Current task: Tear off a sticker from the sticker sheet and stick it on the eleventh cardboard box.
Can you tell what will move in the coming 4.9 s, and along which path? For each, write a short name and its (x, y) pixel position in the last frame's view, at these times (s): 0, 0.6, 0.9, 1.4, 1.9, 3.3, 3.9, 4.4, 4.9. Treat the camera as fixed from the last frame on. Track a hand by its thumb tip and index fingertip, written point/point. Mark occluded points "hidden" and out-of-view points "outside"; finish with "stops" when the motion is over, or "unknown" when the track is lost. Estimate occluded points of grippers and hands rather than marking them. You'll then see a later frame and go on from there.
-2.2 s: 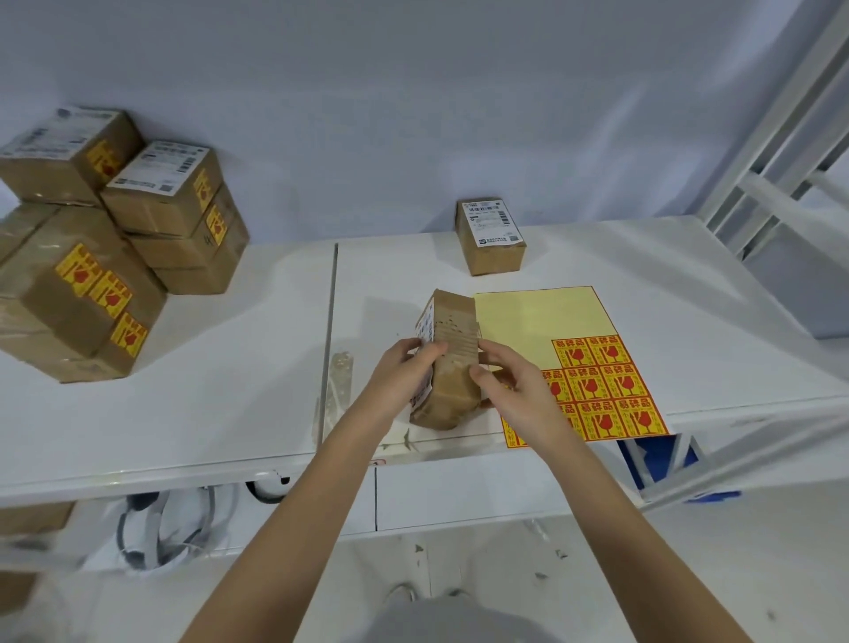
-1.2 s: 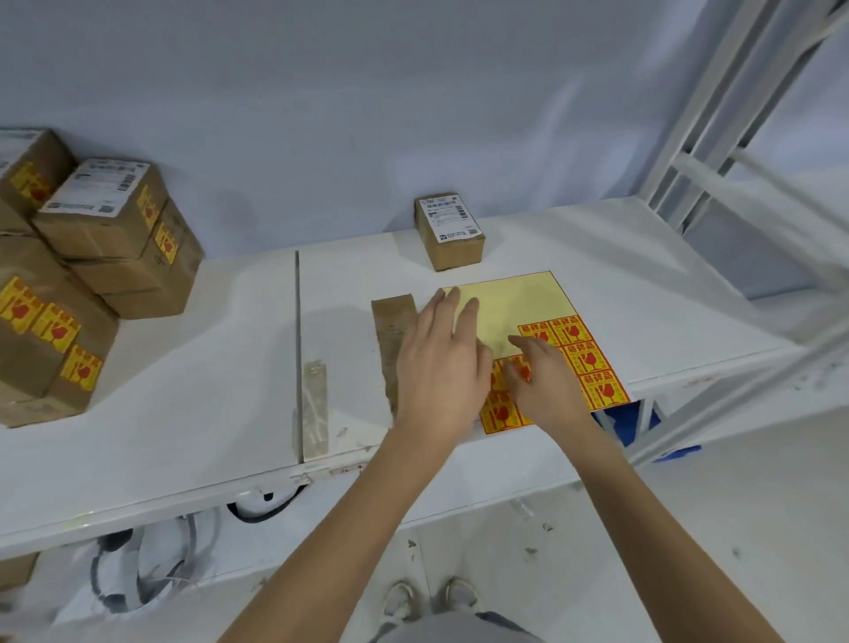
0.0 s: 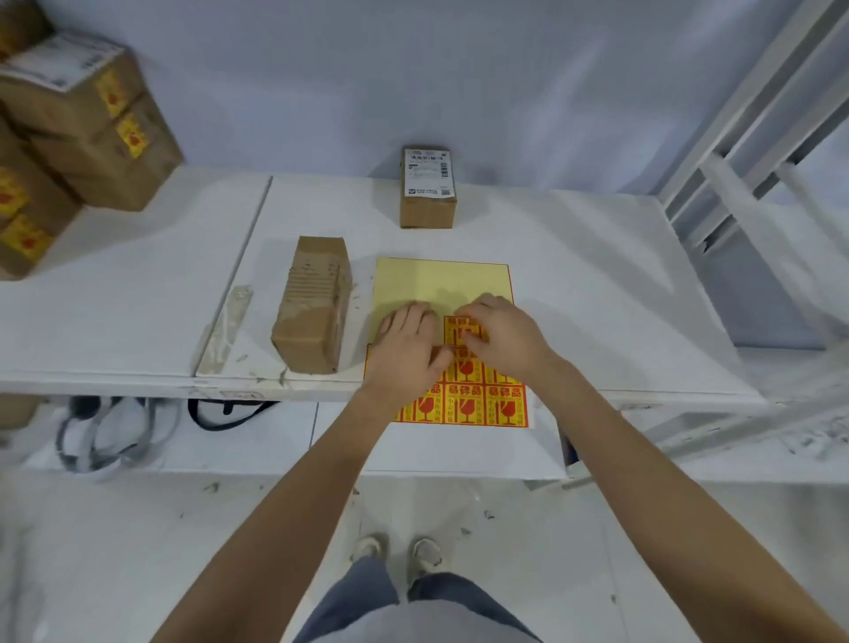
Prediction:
yellow and red fragile sticker: (459, 331) (459, 331) (459, 331) (459, 331) (462, 333) (462, 334) (477, 343) (507, 340) (487, 345)
left hand: (449, 344)/(430, 321) (452, 345)/(430, 297) (450, 343)/(430, 295) (450, 341)/(431, 294) (450, 342)/(430, 295) (450, 344)/(429, 303) (442, 346)/(429, 299) (440, 343)/(430, 307) (491, 330)/(484, 328)
right hand: (463, 330)/(455, 308) (449, 323)/(439, 315) (446, 322)/(435, 313) (448, 322)/(442, 319) (449, 323)/(440, 316) (467, 322)/(468, 323) (501, 364)/(497, 350) (517, 347)/(519, 339) (499, 333)/(494, 321)

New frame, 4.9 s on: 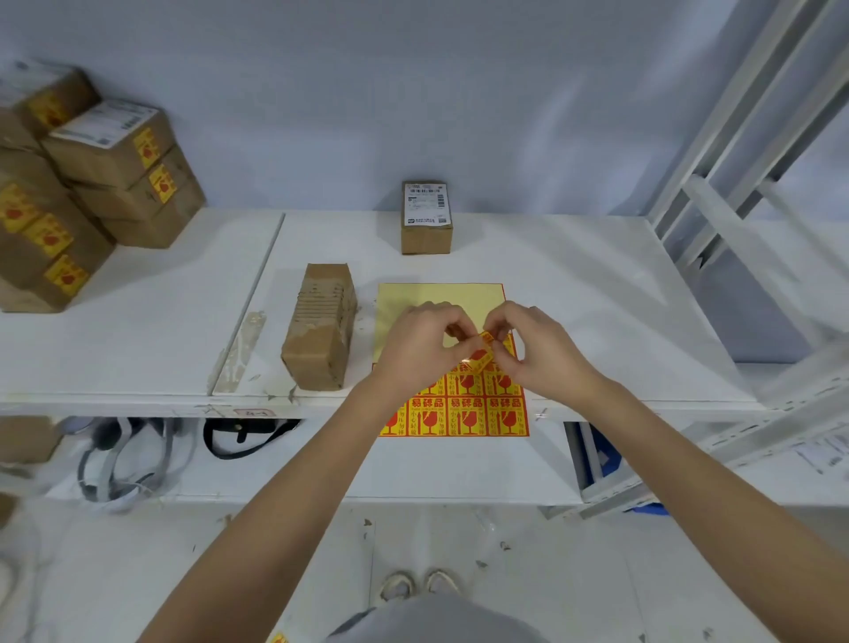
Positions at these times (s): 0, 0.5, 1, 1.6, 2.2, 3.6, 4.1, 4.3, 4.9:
yellow and red fragile sticker: (478, 351) (436, 315) (368, 297) (312, 283) (312, 282) (316, 302) stops
left hand: (483, 339)/(477, 337) (425, 301)/(425, 302) (346, 284)/(349, 289) (297, 274)/(296, 277) (297, 271)/(300, 273) (300, 288)/(281, 284) (300, 290)/(283, 286) (301, 291)/(284, 287) (304, 310)/(311, 276)
right hand: (492, 342)/(486, 331) (445, 315)/(450, 303) (382, 300)/(384, 294) (329, 271)/(333, 279) (325, 272)/(327, 277) (334, 296)/(355, 287) (333, 297)/(354, 287) (332, 294)/(352, 289) (317, 314)/(325, 278)

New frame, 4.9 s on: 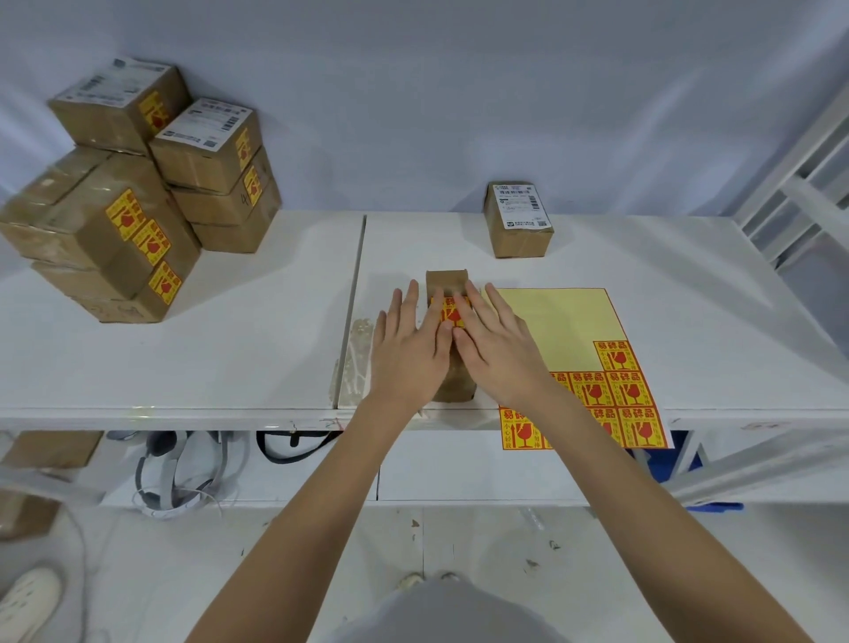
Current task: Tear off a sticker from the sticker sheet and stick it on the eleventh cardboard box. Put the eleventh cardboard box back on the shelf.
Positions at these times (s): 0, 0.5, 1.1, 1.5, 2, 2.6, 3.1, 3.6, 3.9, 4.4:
cardboard box with white shipping label and printed side: (450, 337) (450, 337) (450, 337) (451, 337) (452, 311) (454, 241) (436, 239) (348, 259) (260, 297) (237, 307)
cardboard box with white shipping label and handwritten numbers: (519, 219) (519, 219) (519, 219) (519, 219) (519, 219) (515, 221) (515, 220) (426, 232) (368, 272) (362, 279)
yellow and red fragile sticker: (451, 312) (450, 312) (451, 312) (451, 312) (469, 291) (479, 227) (460, 223) (369, 245) (283, 282) (265, 280)
left hand: (448, 321)/(439, 285) (450, 325)/(439, 283) (449, 329)/(449, 288) (446, 324)/(428, 309) (461, 301)/(435, 278) (493, 238)/(435, 226) (465, 238)/(412, 222) (368, 258)/(312, 239) (287, 292)/(219, 274) (276, 321)/(248, 296)
right hand: (456, 325)/(455, 286) (453, 334)/(452, 293) (457, 340)/(467, 293) (467, 337)/(463, 311) (487, 313)/(473, 294) (523, 228)/(539, 213) (498, 230)/(539, 210) (405, 240)/(448, 211) (332, 295)/(380, 254) (319, 297)/(365, 252)

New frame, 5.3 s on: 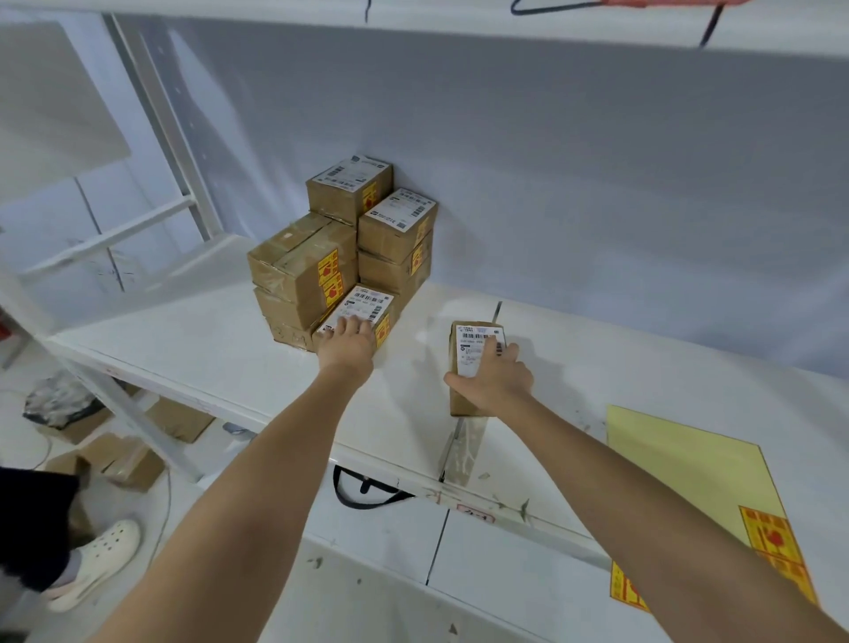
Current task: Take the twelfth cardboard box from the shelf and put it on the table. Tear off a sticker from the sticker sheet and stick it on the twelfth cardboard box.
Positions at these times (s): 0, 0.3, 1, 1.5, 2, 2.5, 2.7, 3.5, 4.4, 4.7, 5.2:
cardboard box with white shipping label and handwritten numbers: (476, 366) (476, 366) (560, 401) (588, 457) (575, 459) (559, 457) stops
left hand: (364, 343)/(363, 315) (383, 331)/(378, 295) (541, 393)/(534, 366) (572, 446)/(578, 429) (577, 444)/(590, 458) (555, 439)/(563, 428) (558, 420)/(553, 396) (746, 545)/(726, 499) (745, 523)/(719, 486) stops
right hand: (445, 374)/(491, 336) (448, 373)/(493, 340) (554, 414)/(601, 392) (613, 465)/(632, 457) (599, 465)/(607, 444) (578, 462)/(584, 436) (612, 462)/(616, 440) (781, 578)/(773, 553) (758, 503)/(737, 484) stops

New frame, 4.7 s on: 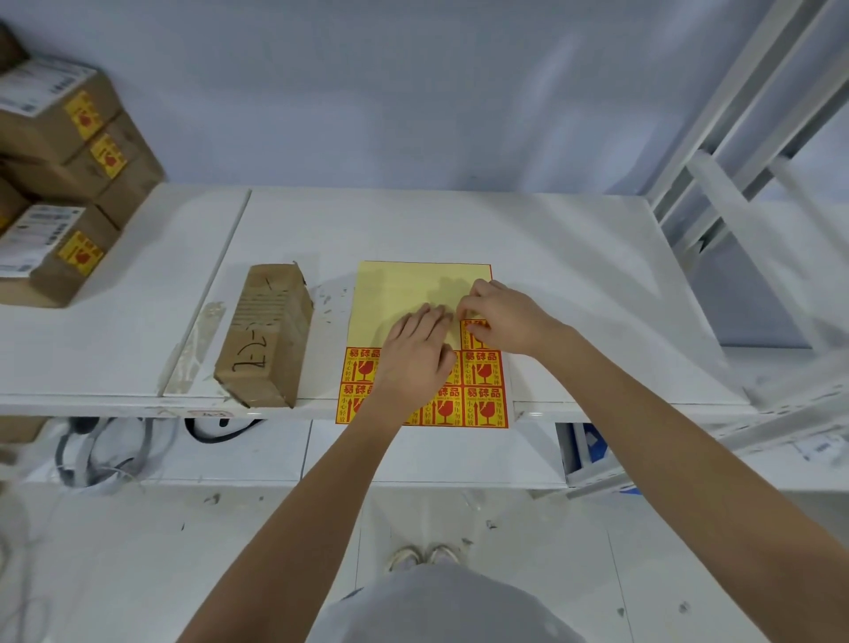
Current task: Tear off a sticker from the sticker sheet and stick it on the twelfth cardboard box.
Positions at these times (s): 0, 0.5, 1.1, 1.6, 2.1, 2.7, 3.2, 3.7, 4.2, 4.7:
yellow and red fragile sticker: (478, 334) (478, 334) (478, 333) (477, 336) (490, 337) (517, 354) (518, 357) (465, 335) (404, 319) (284, 301)
left hand: (448, 342)/(446, 315) (448, 342)/(446, 316) (448, 343)/(445, 320) (447, 344)/(445, 322) (449, 341)/(444, 315) (449, 341)/(445, 313) (492, 319)/(491, 305) (459, 317)/(457, 314) (379, 306)/(390, 307) (258, 284)/(267, 286)
right hand: (466, 323)/(458, 314) (468, 322)/(459, 314) (468, 321)/(454, 314) (473, 318)/(473, 320) (505, 342)/(507, 346) (541, 356)/(540, 360) (534, 338)/(530, 336) (474, 333)/(465, 301) (415, 319)/(427, 298) (310, 304)/(314, 286)

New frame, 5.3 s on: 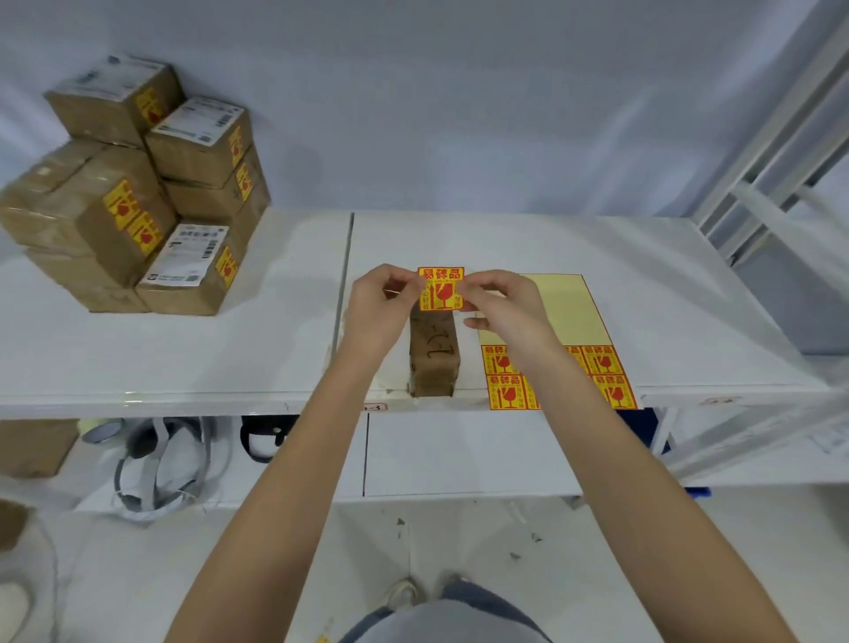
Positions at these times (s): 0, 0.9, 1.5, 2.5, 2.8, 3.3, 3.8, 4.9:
yellow and red fragile sticker: (440, 289) (433, 317) stops
left hand: (419, 274)/(421, 278) (415, 304)/(400, 289) (415, 303)/(399, 291) (417, 305)/(399, 292) (414, 306)/(400, 302) (412, 304)/(399, 305) (413, 304)/(402, 301) (425, 325)/(407, 307)
right hand: (460, 281)/(456, 280) (447, 314)/(459, 300) (445, 311)/(459, 298) (445, 314)/(464, 299) (445, 314)/(461, 298) (443, 314)/(462, 303) (438, 327)/(438, 296) (438, 326)/(436, 290)

